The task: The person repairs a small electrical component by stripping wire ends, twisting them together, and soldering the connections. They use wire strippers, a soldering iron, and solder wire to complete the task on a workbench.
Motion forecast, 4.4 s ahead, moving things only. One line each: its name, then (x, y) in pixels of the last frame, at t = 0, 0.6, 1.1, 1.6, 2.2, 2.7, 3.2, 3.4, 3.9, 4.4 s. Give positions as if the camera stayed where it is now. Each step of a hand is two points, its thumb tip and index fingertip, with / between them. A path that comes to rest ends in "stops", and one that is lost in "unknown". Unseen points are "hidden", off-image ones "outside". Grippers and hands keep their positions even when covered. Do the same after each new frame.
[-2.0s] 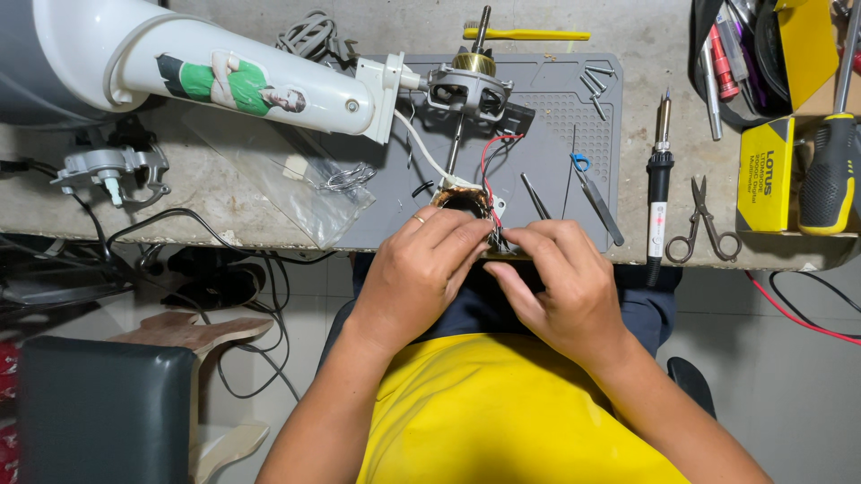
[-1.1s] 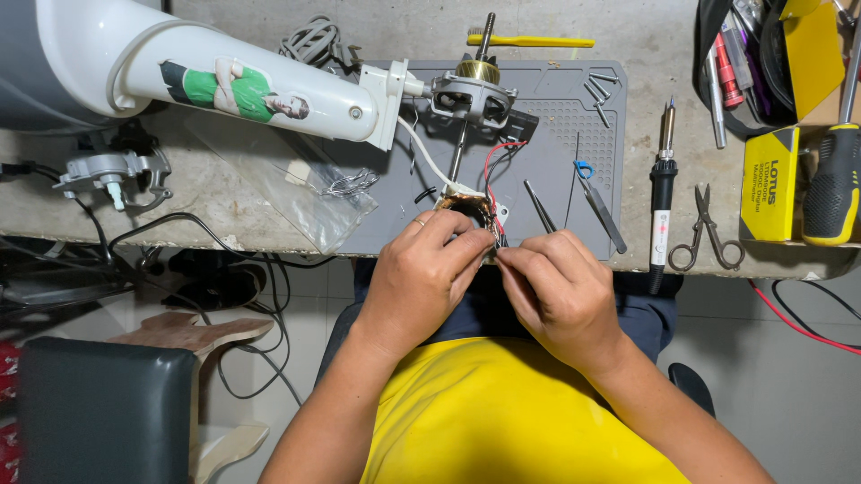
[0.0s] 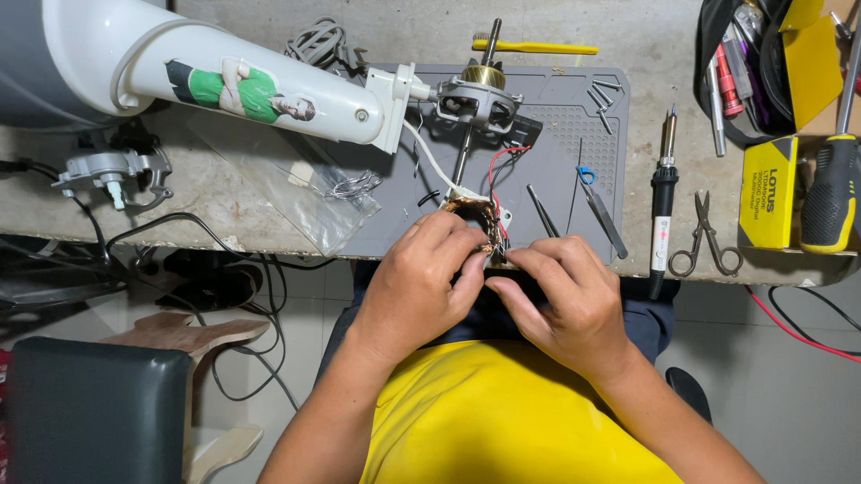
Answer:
black and white soldering iron: (663, 200) (663, 200) (675, 205) (705, 215) (581, 244) (584, 258) (531, 240) (533, 241) (624, 233) (666, 247)
coil of solder wire: (355, 186) (355, 186) (355, 186) (355, 186) (355, 186) (355, 186) (357, 185) (354, 176) (369, 200) (390, 222)
left hand: (481, 251)/(487, 240) (527, 269)/(540, 253) (587, 286)/(593, 273) (646, 309)/(650, 292) (615, 274)/(617, 243) (524, 346)/(523, 299) (313, 221)/(324, 177) (315, 209)/(324, 170) (376, 240)/(370, 224) (427, 246)/(421, 239)
right hand: (499, 270)/(508, 253) (593, 262)/(585, 255) (648, 247)/(687, 230) (701, 264)/(711, 251) (595, 389)/(595, 347) (641, 313)/(633, 262) (576, 277)/(569, 233) (576, 272)/(569, 234) (652, 249)/(664, 231) (691, 248)/(696, 235)

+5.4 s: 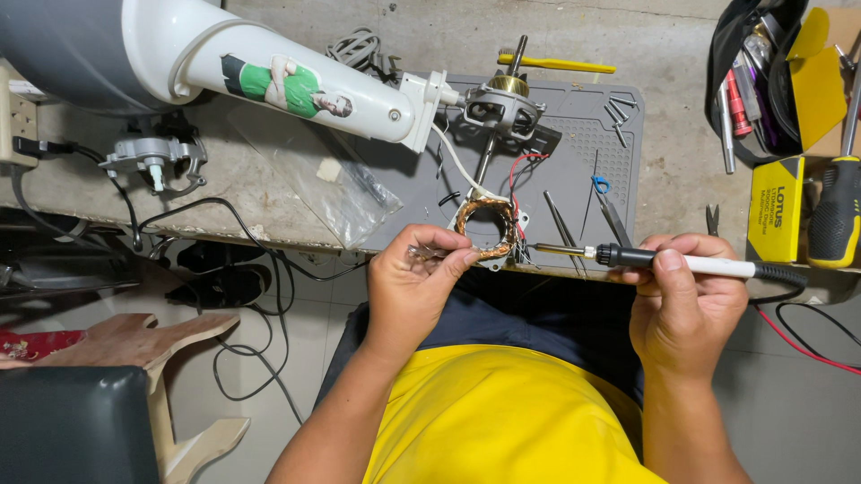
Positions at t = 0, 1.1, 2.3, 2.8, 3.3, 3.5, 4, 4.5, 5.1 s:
coil of solder wire: (425, 257) (436, 268) stops

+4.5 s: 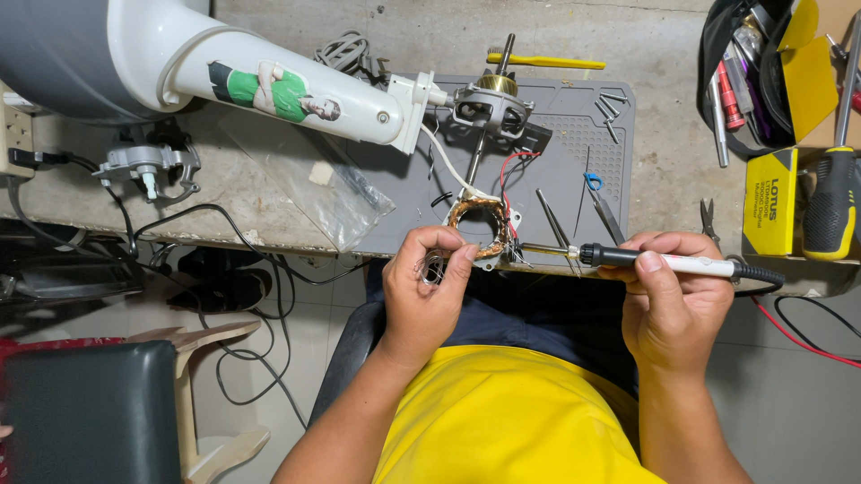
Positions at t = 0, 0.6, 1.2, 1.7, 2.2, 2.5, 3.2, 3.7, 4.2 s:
coil of solder wire: (432, 268) (433, 267) (434, 267) (436, 267) (433, 265) (434, 266) (436, 265) (436, 274) (413, 268)
left hand: (468, 247)/(456, 248) (470, 247)/(456, 247) (470, 246)/(457, 246) (472, 246)/(458, 245) (471, 246)/(456, 244) (472, 246)/(458, 246) (472, 245)/(457, 243) (472, 244)/(458, 242) (454, 238)/(437, 235)

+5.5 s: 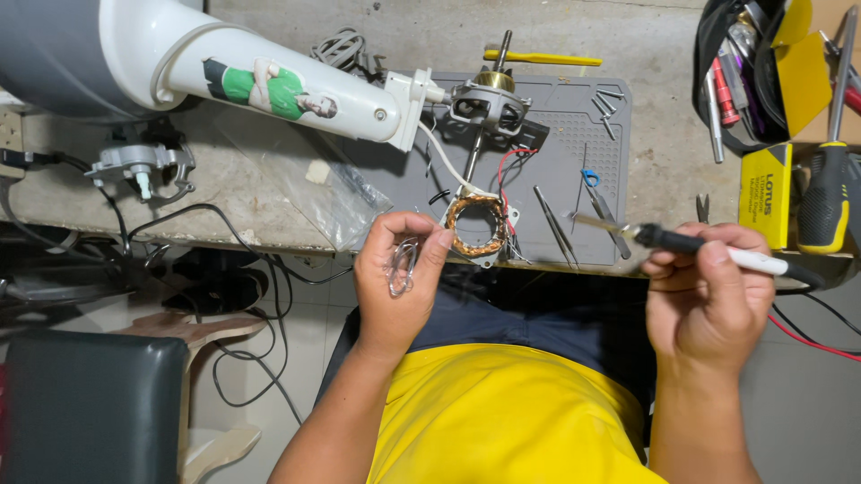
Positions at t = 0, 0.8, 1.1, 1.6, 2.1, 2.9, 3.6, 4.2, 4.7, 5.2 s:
black and white soldering iron: (687, 243) (677, 200) (664, 197) (654, 212) stops
coil of solder wire: (402, 266) (458, 282) (559, 314) (620, 258) (622, 258) (603, 274) (483, 299) (417, 242) (378, 209) (378, 209)
small metal scissors: (702, 211) (702, 211) (702, 211) (702, 211) (702, 211) (701, 229) (672, 254) (569, 265) (575, 267) (552, 258)
left hand: (445, 234)/(428, 232) (522, 275)/(512, 264) (628, 314)/(621, 305) (678, 256)/(695, 251) (675, 258)/(690, 244) (650, 287)/(658, 254) (531, 280)/(547, 269) (394, 209)/(392, 176) (430, 233)/(436, 219) (483, 244)/(486, 236)
right hand: (709, 246)/(716, 240) (734, 258)/(692, 226) (708, 261)/(686, 234) (688, 287)/(661, 265) (673, 286)/(644, 283) (708, 256)/(725, 244) (691, 271)/(700, 234) (572, 310)/(566, 246) (541, 285)/(570, 245) (523, 267)/(545, 235)

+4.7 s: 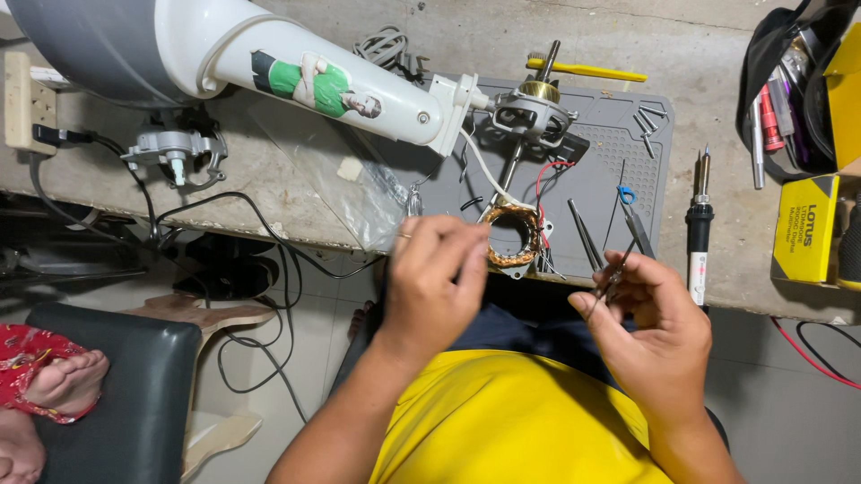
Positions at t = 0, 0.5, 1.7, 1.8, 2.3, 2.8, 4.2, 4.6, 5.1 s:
small metal scissors: (609, 282) (589, 271) (543, 314) (547, 311) (544, 296) (546, 292) (546, 281) stops
left hand: (475, 240)/(483, 227) (528, 255)/(532, 248) (528, 248)/(535, 246) (527, 248)/(535, 246) (528, 250)/(535, 249) (519, 262)/(525, 225) (531, 257)/(539, 218) stops
right hand: (579, 300)/(614, 261) (565, 281)/(593, 251) (531, 354)/(533, 312) (535, 347)/(536, 305) (533, 329)/(532, 288) (532, 324)/(528, 283) (535, 311)/(526, 282) stops

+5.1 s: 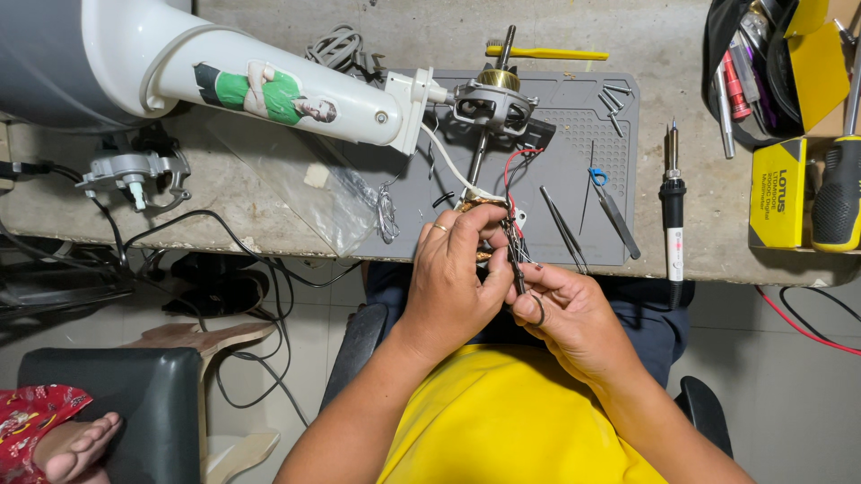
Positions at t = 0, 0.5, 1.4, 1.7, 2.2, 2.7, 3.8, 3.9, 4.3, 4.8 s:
small metal scissors: (517, 272) (508, 287) (559, 310) (606, 293) (752, 246) (748, 227) stops
left hand: (500, 250)/(502, 211) (480, 244)/(482, 212) (344, 201)/(343, 185) (367, 187)/(367, 158) (487, 222)/(485, 219) (509, 233)/(509, 234) (510, 246)/(515, 240) (510, 246)/(515, 241) (508, 242)/(511, 240) (505, 240)/(509, 240)
right hand: (512, 300)/(502, 273) (508, 320)/(493, 290) (547, 343)/(545, 294) (585, 324)/(598, 271) (709, 269)/(746, 253) (722, 257)/(721, 248) (545, 273)/(546, 251) (544, 265)/(540, 254) (542, 262)/(537, 245) (531, 233)/(519, 233)

